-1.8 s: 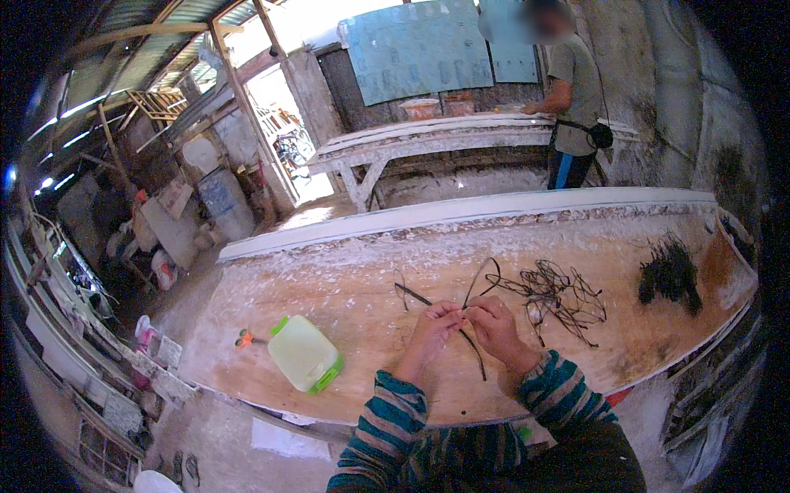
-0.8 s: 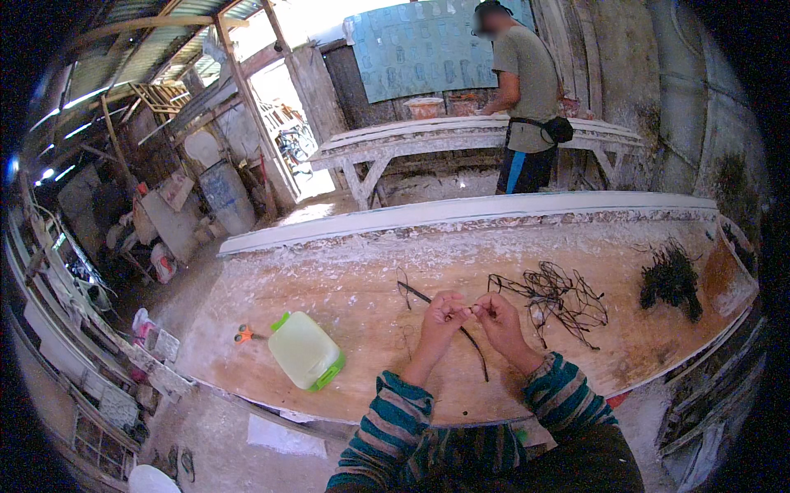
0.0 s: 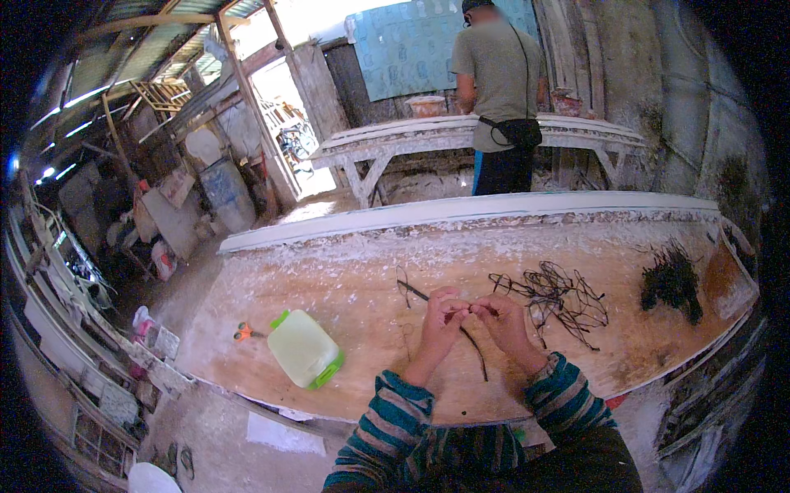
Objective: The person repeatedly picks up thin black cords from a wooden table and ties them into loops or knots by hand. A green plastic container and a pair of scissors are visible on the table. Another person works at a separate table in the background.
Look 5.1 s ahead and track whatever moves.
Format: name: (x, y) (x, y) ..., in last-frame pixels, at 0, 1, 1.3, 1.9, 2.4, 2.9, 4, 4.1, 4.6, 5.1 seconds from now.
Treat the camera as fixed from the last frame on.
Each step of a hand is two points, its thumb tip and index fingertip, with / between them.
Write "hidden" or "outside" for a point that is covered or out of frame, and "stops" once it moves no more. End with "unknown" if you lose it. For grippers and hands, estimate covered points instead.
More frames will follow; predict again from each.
left hand: (466, 311)/(455, 290) (461, 308)/(459, 302) (464, 309)/(465, 303) (468, 312)/(469, 304) (464, 314)/(468, 307) (463, 313)/(467, 307) (468, 316)/(469, 310) (467, 318)/(469, 313) (461, 318)/(462, 312) (468, 319)/(470, 305)
right hand: (477, 311)/(475, 306) (473, 313)/(474, 316) (475, 311)/(470, 310) (477, 310)/(474, 308) (474, 313)/(468, 307) (475, 312)/(470, 310) (474, 313)/(476, 301) (473, 314)/(477, 302) (472, 316)/(479, 313) (492, 295)/(482, 286)

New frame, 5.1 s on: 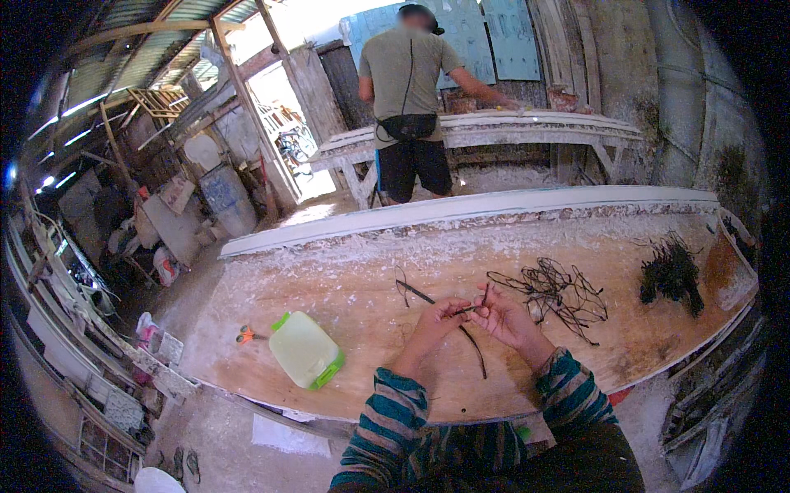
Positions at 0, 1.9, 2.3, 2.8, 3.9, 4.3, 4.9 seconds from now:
black rubber strip: (479, 303) (467, 298) (449, 316) (469, 312) (459, 314) (471, 307) (470, 296)
left hand: (466, 317)/(468, 303) (444, 303)/(444, 303) (430, 297)/(429, 293) (466, 317)/(466, 314) (444, 302)/(444, 302) (464, 316)/(464, 313) (452, 304)/(447, 307)
right hand: (489, 292)/(479, 283) (497, 296)/(496, 290) (470, 335)/(465, 333) (484, 310)/(486, 306) (477, 327)/(476, 324) (481, 315)/(488, 308) (495, 292)/(495, 286)

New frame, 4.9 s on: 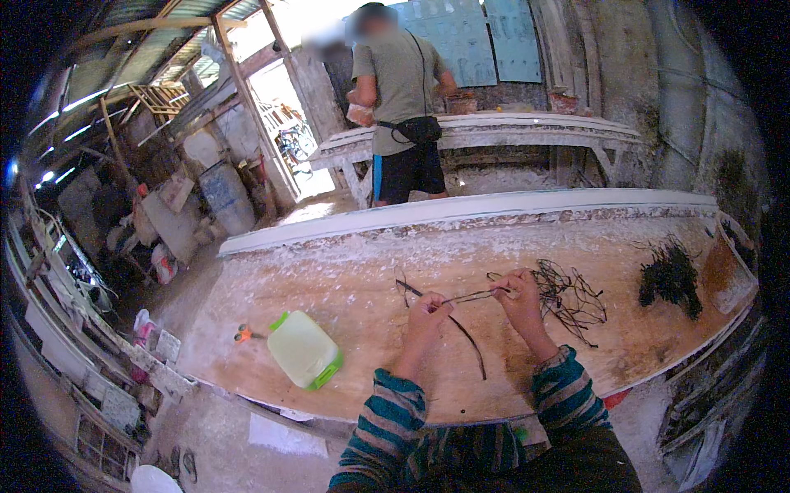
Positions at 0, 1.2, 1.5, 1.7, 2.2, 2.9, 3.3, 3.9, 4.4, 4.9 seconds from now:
black rubber strip: (470, 297) (487, 307) (463, 301) (449, 312) (477, 312) (460, 302) (451, 317) (493, 308) (456, 307) (455, 318)
left hand: (452, 305)/(447, 308) (480, 331)/(476, 330) (440, 299)/(438, 299) (433, 298)/(432, 294) (466, 320)/(467, 318) (436, 297)/(431, 297) (436, 299)/(435, 297) (484, 334)/(484, 333) (436, 298)/(433, 296) (445, 305)/(444, 301)
right hand: (495, 294)/(496, 287) (500, 290)/(495, 283) (486, 303)/(486, 303) (471, 326)/(470, 326) (483, 307)/(488, 306) (476, 312)/(478, 308) (465, 336)/(462, 331) (502, 287)/(504, 285) (475, 321)/(475, 313) (468, 336)/(469, 332)

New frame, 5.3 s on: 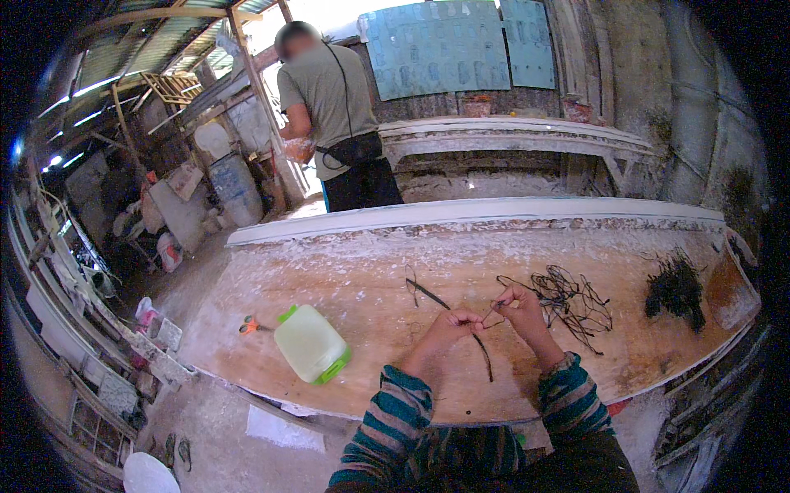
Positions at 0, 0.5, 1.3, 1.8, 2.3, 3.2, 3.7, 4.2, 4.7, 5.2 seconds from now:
black rubber strip: (492, 316) (502, 308) (455, 316) (494, 313) (496, 311) (455, 322) (494, 311) (499, 315) (496, 283) (524, 285)
left hand: (480, 328)/(481, 326) (490, 333)/(488, 334) (449, 299)/(445, 295) (480, 331)/(480, 327) (482, 336)/(483, 334) (450, 301)/(448, 299) (481, 322)/(484, 321) (499, 342)/(497, 347) (500, 394)/(503, 338) (595, 456)/(605, 433)
right hand: (496, 305)/(503, 306) (507, 293)/(511, 291) (469, 347)/(464, 342) (503, 297)/(510, 297) (505, 292)/(505, 291) (468, 348)/(463, 343) (501, 299)/(510, 301) (504, 291)/(505, 288) (511, 290)/(517, 289) (527, 286)/(529, 281)

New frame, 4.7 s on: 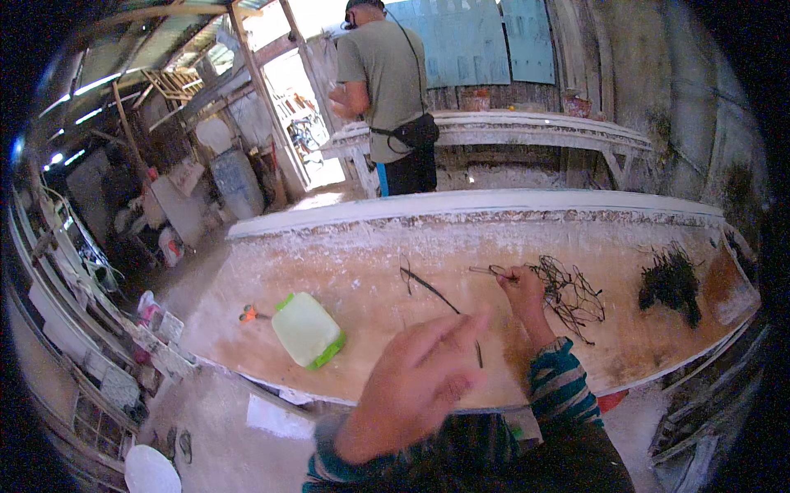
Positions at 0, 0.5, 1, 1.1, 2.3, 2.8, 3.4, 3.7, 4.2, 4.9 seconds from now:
black rubber strip: (488, 271) (516, 274) hidden hidden hidden hidden hidden hidden hidden hidden
black rubber strip: (456, 309) (456, 309) (456, 309) (448, 310) (460, 293) (450, 286) (489, 262) (488, 265) (454, 241) (451, 256)
left hand: (479, 375)/(481, 319) (569, 440)/(579, 416) (610, 448)/(626, 425) (607, 449)/(622, 426) (456, 302)/(464, 292) (444, 292)/(451, 281) (445, 294)/(448, 286) (448, 301)/(447, 295) (456, 293)/(457, 293) (466, 304)/(467, 304)
right hand: (503, 278)/(509, 277) (519, 275)/(522, 269) (506, 299)/(507, 292) (473, 319)/(481, 311) (495, 286)/(495, 286) (504, 292)/(506, 300) (554, 253)/(547, 238) (540, 260)/(537, 243) (480, 300)/(479, 301) (473, 306)/(474, 308)

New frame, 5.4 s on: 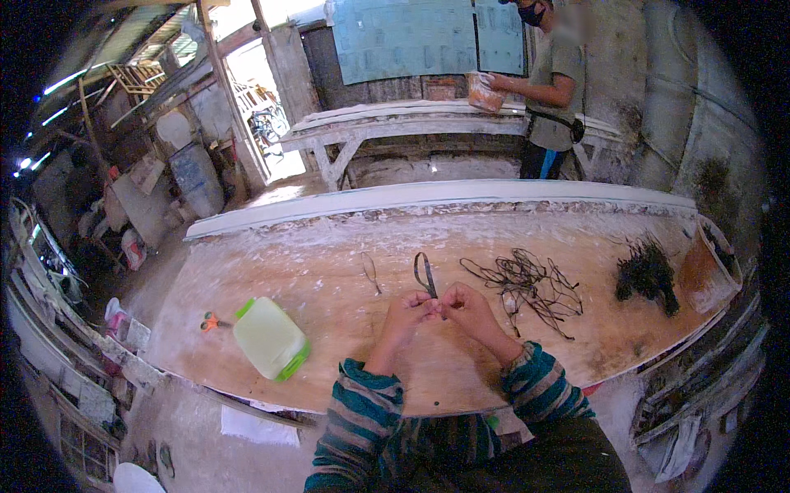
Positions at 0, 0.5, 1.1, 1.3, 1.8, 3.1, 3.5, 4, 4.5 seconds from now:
black rubber strip: (422, 263) (411, 265) (412, 271) (414, 273) (429, 258) (447, 290) (442, 307) (447, 300) (446, 300)

